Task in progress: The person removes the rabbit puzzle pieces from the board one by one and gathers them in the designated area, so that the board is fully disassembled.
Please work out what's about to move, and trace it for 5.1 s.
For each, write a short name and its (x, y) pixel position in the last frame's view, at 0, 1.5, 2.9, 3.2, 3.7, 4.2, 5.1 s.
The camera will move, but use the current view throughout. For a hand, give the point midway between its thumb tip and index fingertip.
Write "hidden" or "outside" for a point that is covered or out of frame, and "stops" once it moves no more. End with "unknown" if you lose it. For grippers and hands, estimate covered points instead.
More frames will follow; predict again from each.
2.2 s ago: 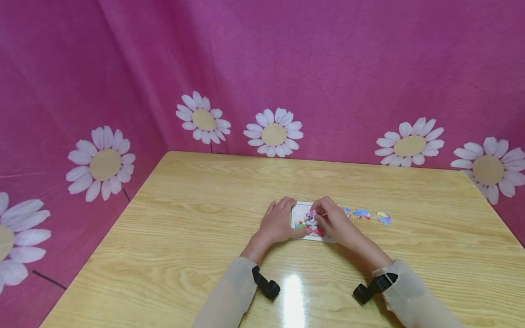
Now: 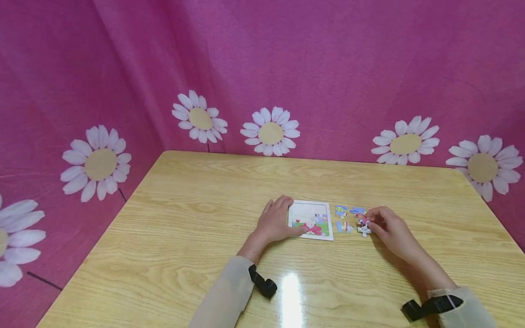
pale blue puzzle piece: (321, 219) (320, 218) (321, 219) (322, 218) (341, 221) (360, 222) (381, 228)
right hand: (366, 218) (326, 217) (327, 215) (328, 214) (346, 215) (365, 218) (388, 223)

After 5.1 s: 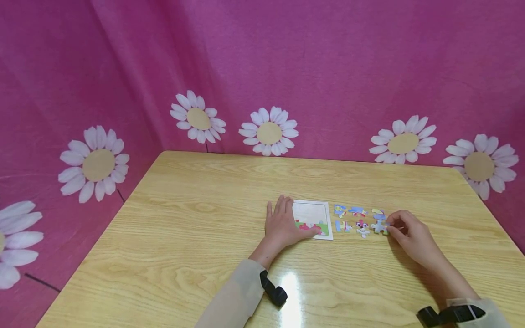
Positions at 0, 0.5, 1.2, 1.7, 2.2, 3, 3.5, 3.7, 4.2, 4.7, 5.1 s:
green corner puzzle piece: (298, 224) (298, 224) (298, 224) (298, 224) (298, 224) (296, 226) (297, 226) (297, 227) (296, 227) (310, 227) (324, 232)
right hand: (386, 222) (386, 223) (384, 223) (360, 222) (326, 220) (300, 222) (301, 222) (301, 222) (301, 219) (314, 220) (327, 224)

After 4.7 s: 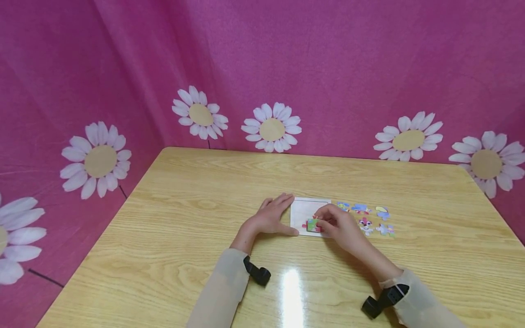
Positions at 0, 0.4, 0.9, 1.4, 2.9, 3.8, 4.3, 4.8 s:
green corner puzzle piece: (313, 225) (328, 229) (342, 240) (348, 243) stops
right hand: (317, 217) (330, 222) (345, 231) (350, 234) (327, 224) (317, 223) stops

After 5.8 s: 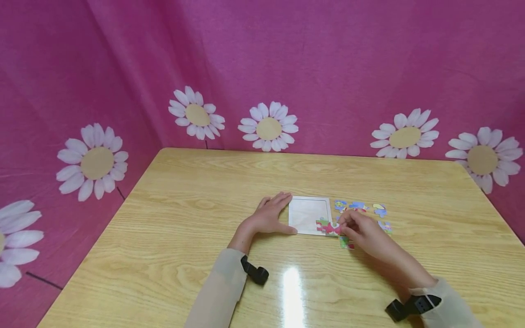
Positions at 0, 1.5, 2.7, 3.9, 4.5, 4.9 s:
red rabbit body puzzle piece: (332, 229) (365, 241) stops
right hand: (340, 224) (372, 233) (347, 228) (324, 221) (326, 218) (335, 217)

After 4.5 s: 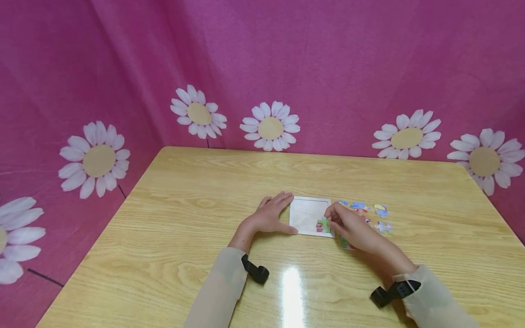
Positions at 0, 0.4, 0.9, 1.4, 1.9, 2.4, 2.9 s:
green and pink corner puzzle piece: (324, 226) (332, 226) (354, 230) (376, 237) (389, 242) stops
right hand: (327, 218) (336, 217) (358, 223) (379, 228) (390, 232) stops

